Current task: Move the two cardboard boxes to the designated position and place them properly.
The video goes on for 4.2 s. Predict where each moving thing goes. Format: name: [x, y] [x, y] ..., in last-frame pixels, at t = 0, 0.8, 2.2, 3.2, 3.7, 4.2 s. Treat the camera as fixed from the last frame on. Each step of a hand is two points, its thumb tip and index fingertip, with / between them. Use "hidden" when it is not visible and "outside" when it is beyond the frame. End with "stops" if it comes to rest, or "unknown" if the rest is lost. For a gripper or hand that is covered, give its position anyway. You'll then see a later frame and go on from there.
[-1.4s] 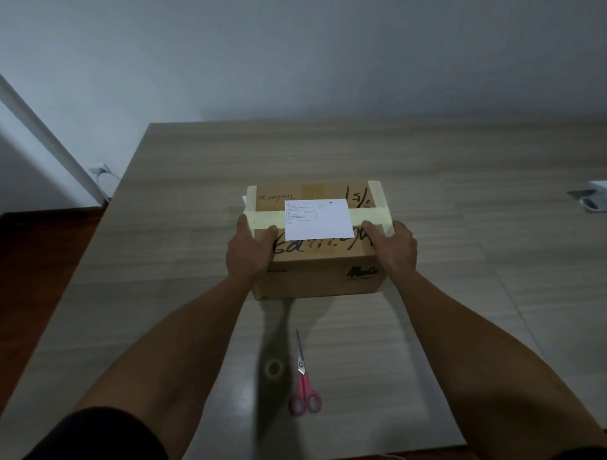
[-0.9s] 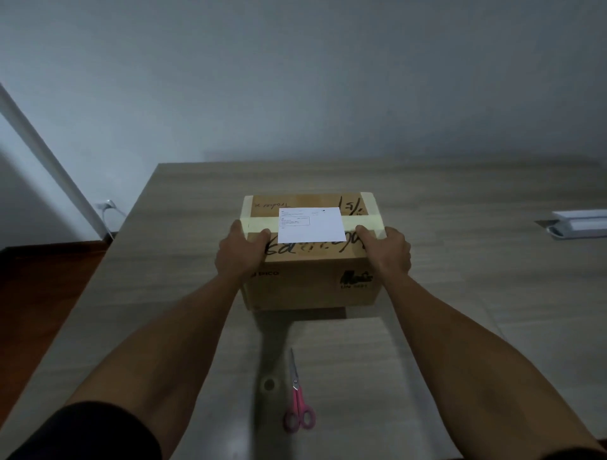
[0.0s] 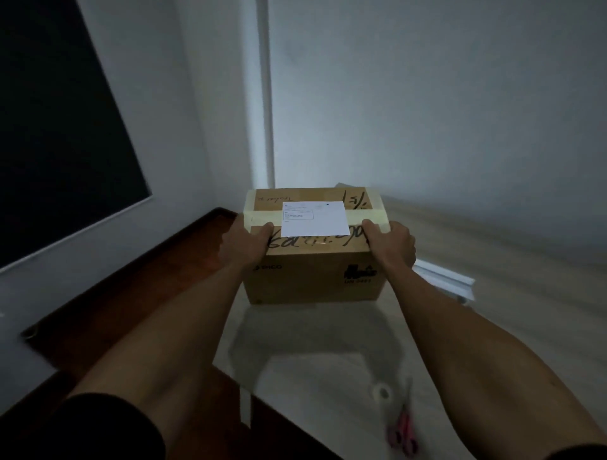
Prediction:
taped cardboard box with white label: [315, 245] outside outside outside outside hidden
left hand: [268, 222]/[252, 218] outside unknown
right hand: [366, 218]/[375, 230] outside outside outside outside outside

